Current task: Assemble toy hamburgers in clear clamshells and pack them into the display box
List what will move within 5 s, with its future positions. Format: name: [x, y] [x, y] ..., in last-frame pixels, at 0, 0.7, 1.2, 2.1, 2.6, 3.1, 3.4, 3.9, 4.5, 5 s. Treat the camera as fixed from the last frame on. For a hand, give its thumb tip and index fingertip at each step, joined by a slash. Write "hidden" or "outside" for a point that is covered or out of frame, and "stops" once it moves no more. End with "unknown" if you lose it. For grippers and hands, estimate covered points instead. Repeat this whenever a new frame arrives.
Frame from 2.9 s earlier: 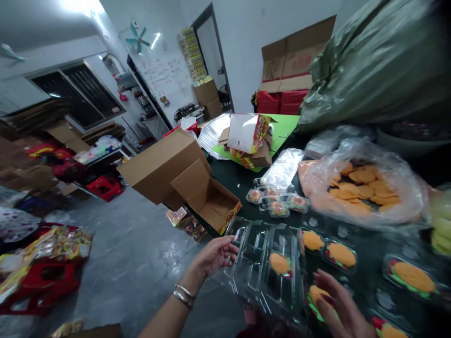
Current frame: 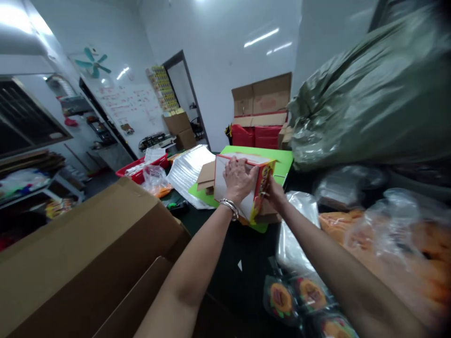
yellow printed cardboard display box: [245, 185] [232, 246] [236, 251] stops
clear plastic insert tray: hidden hidden hidden outside outside [245, 270] [236, 253] [238, 250] [232, 265] [236, 265]
left hand: [254, 167]/[244, 161] [200, 283]/[188, 263] [298, 285]/[304, 278] [316, 333]/[299, 306] outside [214, 269]/[213, 248] [206, 242]/[208, 229] [216, 250]/[214, 247] [221, 252]/[216, 250] [226, 263]/[224, 253]

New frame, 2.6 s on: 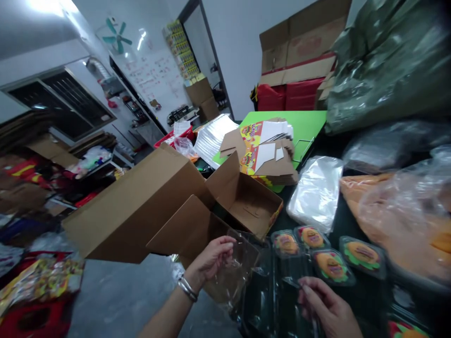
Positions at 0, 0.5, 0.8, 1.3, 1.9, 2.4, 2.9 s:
clear plastic insert tray: [271, 282] [253, 209] [248, 200] [251, 201] [246, 211] [250, 212] [252, 209]
left hand: [234, 246]/[234, 243] [229, 205]/[229, 194] [224, 191]/[226, 183] [233, 200]/[232, 198] [237, 201]/[234, 200] [241, 209]/[240, 204] [240, 204]/[238, 202]
right hand: [303, 286]/[299, 285] [282, 221]/[284, 219] [264, 225]/[262, 217] [264, 224]/[265, 215] [242, 207]/[243, 204] [244, 208]/[246, 205] [245, 212]/[247, 200]

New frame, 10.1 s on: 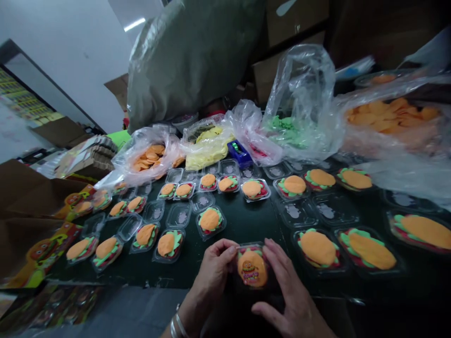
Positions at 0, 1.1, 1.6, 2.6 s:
toy hamburger in clear clamshell: [252, 268] outside outside outside
left hand: [239, 246]/[236, 251] outside outside outside
right hand: [264, 291]/[266, 254] outside outside outside

